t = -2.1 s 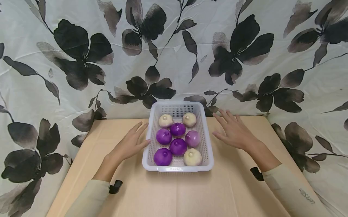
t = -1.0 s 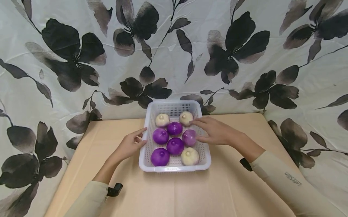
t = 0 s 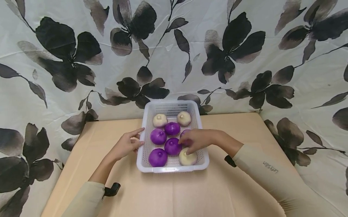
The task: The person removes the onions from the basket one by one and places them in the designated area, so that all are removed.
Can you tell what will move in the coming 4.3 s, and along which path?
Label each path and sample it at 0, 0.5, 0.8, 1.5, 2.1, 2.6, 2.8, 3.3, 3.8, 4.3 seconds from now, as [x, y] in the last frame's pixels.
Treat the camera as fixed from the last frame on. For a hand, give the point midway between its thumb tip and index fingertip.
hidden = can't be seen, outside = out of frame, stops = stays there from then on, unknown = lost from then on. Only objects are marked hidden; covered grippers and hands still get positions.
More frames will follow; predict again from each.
white onion: [188, 157] [187, 157] [186, 158] [186, 158] [187, 152] [193, 135] [199, 127] [213, 118] [213, 117] [212, 121]
right hand: [183, 151] [184, 156] [185, 159] [184, 162] [185, 156] [189, 138] [196, 129] [211, 117] [213, 115] [211, 119]

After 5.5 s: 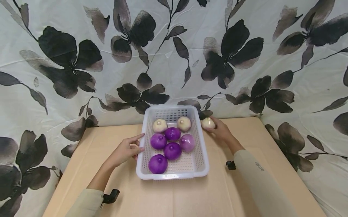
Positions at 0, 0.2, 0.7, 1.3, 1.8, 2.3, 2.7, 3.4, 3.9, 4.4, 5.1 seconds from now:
right hand: [209, 122] [209, 122] [210, 122] [214, 118] [210, 116] [196, 122] [179, 131] [157, 153] [154, 161] [156, 165] [157, 164]

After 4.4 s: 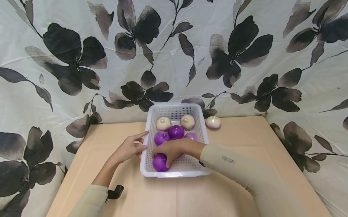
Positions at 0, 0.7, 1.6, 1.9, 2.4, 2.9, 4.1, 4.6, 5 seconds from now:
dark purple onion: [161, 162] [162, 161] [175, 145] [185, 138] [212, 119] [232, 116] [234, 123] stops
right hand: [159, 164] [160, 163] [172, 146] [184, 137] [211, 119] [232, 113] [237, 119] stops

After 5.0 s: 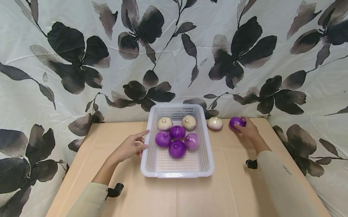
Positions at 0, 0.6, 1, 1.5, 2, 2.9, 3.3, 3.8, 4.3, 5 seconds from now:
dark purple onion: [177, 149] [177, 149] [177, 149] [177, 149] [177, 149] [176, 150] [176, 150] [174, 154] [174, 156] [175, 152]
right hand: [239, 120] [241, 118] [234, 114] [209, 120] [185, 135] [175, 149] [175, 150] [174, 155] [172, 157] [173, 154]

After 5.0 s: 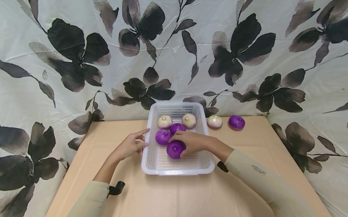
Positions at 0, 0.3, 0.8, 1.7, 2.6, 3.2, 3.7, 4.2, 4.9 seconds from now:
dark purple onion: [176, 149] [180, 145] [192, 133] [238, 114] [256, 122] stops
right hand: [174, 151] [178, 147] [191, 133] [241, 112] [261, 120] [261, 122] [261, 121] [264, 120] [231, 119]

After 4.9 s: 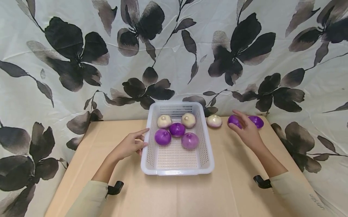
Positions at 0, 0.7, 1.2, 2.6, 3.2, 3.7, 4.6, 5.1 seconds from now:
light purple onion: [190, 141] [190, 141] [190, 141] [184, 147] [184, 146] [190, 136] [223, 127] [221, 136]
right hand: [231, 117] [193, 127] [184, 134] [180, 148] [180, 148] [186, 138] [221, 126] [221, 134]

